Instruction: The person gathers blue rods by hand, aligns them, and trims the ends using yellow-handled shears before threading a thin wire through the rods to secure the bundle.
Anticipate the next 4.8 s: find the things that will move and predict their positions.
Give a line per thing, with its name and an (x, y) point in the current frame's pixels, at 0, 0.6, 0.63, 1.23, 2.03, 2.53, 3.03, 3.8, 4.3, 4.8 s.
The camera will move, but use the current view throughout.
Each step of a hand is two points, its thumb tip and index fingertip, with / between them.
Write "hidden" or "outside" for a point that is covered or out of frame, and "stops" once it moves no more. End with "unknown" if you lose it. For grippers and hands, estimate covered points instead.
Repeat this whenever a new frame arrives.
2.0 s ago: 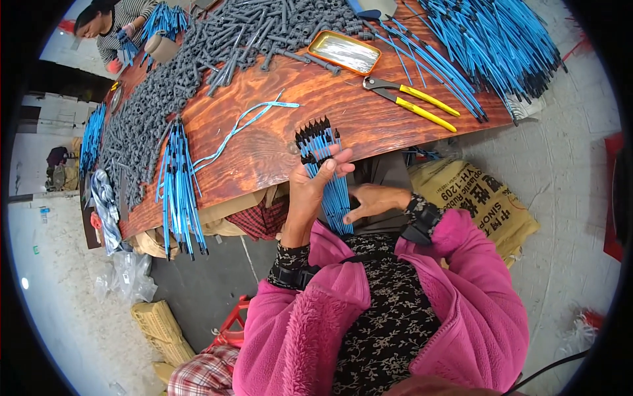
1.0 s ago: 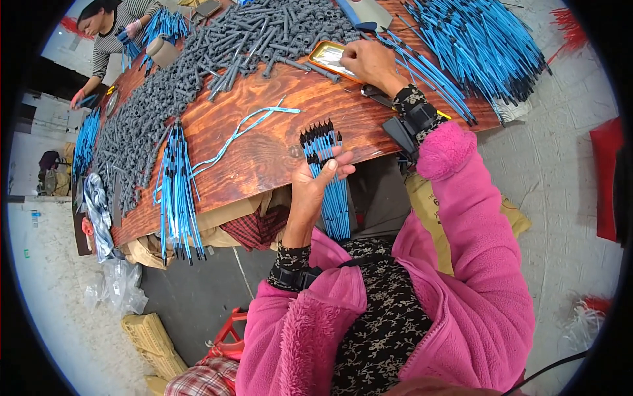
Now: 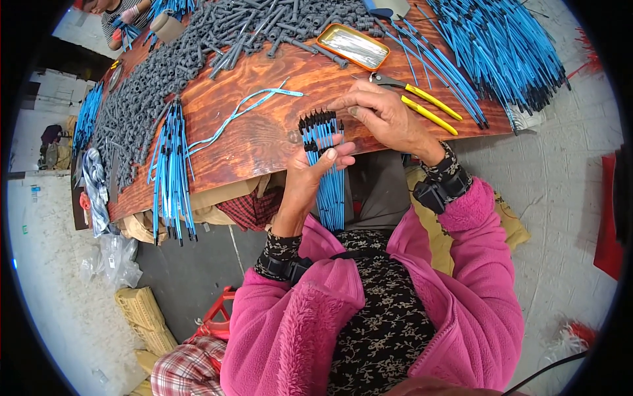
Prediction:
thin metal wire: (341, 109) (341, 111) (341, 111) (340, 115) (334, 116) (330, 118) (325, 122) (320, 126) (316, 128) (315, 129)
right hand: (357, 110)/(338, 107) (354, 111)/(335, 108) (354, 111)/(335, 109) (359, 113)/(338, 105) (349, 114)/(326, 109) (343, 112)/(327, 108) (341, 112)/(317, 111) (333, 117)/(313, 115) (327, 119)/(309, 116) (327, 120)/(307, 117)

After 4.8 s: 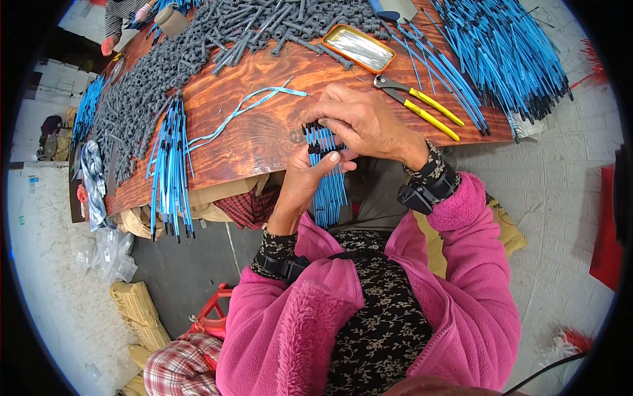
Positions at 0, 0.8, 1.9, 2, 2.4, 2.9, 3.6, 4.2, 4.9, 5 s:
bundle of blue rods with black tips: (326, 170) (326, 168) (330, 188) (328, 184) (317, 190) (308, 184) stops
thin metal wire: (318, 130) (326, 136) (337, 169) (316, 158) (310, 160) (301, 153) (302, 151) (297, 147) (299, 154) (296, 154)
left hand: (337, 153)/(340, 138) (334, 164)/(339, 150) (340, 200)/(343, 183) (338, 188)/(342, 172) (326, 180)/(328, 167) (316, 180)/(320, 168) stops
right hand: (331, 122)/(311, 118) (346, 117)/(334, 103) (346, 216)/(324, 195) (341, 217)/(321, 198) (319, 215)/(311, 209) (312, 216)/(304, 203) (348, 162)/(342, 146) (320, 138)/(317, 135) (315, 144)/(278, 140) (314, 146)/(276, 143)

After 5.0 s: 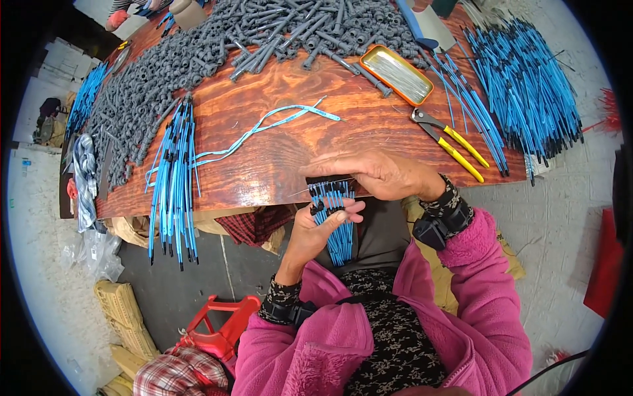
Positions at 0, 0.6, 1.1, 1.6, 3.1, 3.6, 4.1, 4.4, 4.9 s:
thin metal wire: hidden hidden hidden hidden (349, 171) (346, 173) (340, 174) (335, 175) (335, 178)
right hand: (349, 181)/(309, 174) (394, 71)/(386, 66) (393, 71)/(398, 73) (401, 63)/(403, 63) (360, 171)/(353, 166) (355, 171)/(352, 164) (351, 173)/(342, 166) (350, 175)/(333, 164) (351, 181)/(332, 167)

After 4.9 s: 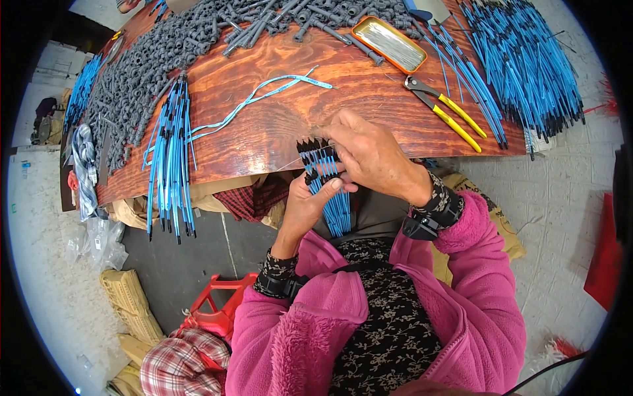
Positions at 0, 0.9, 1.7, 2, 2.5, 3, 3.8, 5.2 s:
thin metal wire: (326, 145) (322, 145) (311, 144) (309, 143) (321, 143) (313, 142) (304, 146) hidden
right hand: (343, 147)/(323, 133) (341, 143)/(318, 132) (324, 144)/(310, 133) (324, 145)/(307, 129) (339, 142)/(326, 128) (329, 139)/(316, 132) (315, 145)/(299, 138) (303, 140)/(290, 126)

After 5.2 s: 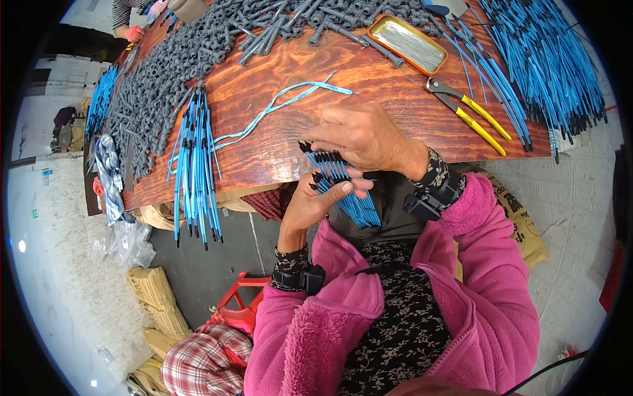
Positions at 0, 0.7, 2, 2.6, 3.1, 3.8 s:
bundle of blue rods with black tips: hidden (336, 178) (352, 199) (346, 198) (346, 199) (337, 190)
thin metal wire: hidden (318, 153) (331, 168) (327, 172) (327, 175) (321, 164)
right hand: (325, 149)/(311, 136) (317, 141)/(302, 125) (341, 166)/(330, 151) (344, 165)/(333, 155) (345, 165)/(331, 156) (360, 124)/(336, 137)

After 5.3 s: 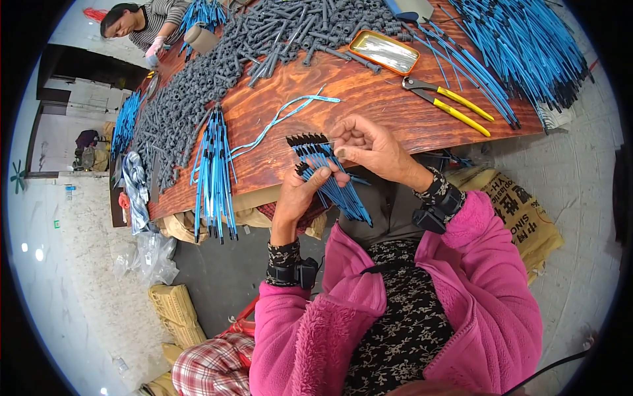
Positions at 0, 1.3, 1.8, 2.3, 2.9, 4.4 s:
bundle of blue rods with black tips: (328, 176) (336, 182) (339, 180) (327, 179) (325, 200) (348, 213)
thin metal wire: (311, 152) (324, 165) (325, 163) (311, 160) (293, 182) (322, 196)
thin metal wire: (315, 140) (305, 143) (324, 144) (309, 146) (297, 170) (329, 187)
left hand: (328, 169)/(334, 168) (343, 183)/(349, 185) (342, 178)/(349, 180) (328, 177)/(335, 178) (321, 198)/(326, 200) (353, 204)/(353, 186)
right hand: (341, 148)/(337, 142) (309, 144)/(285, 145) (317, 120)/(289, 119) (340, 169)/(317, 147) (319, 219)/(319, 201) (343, 236)/(327, 210)

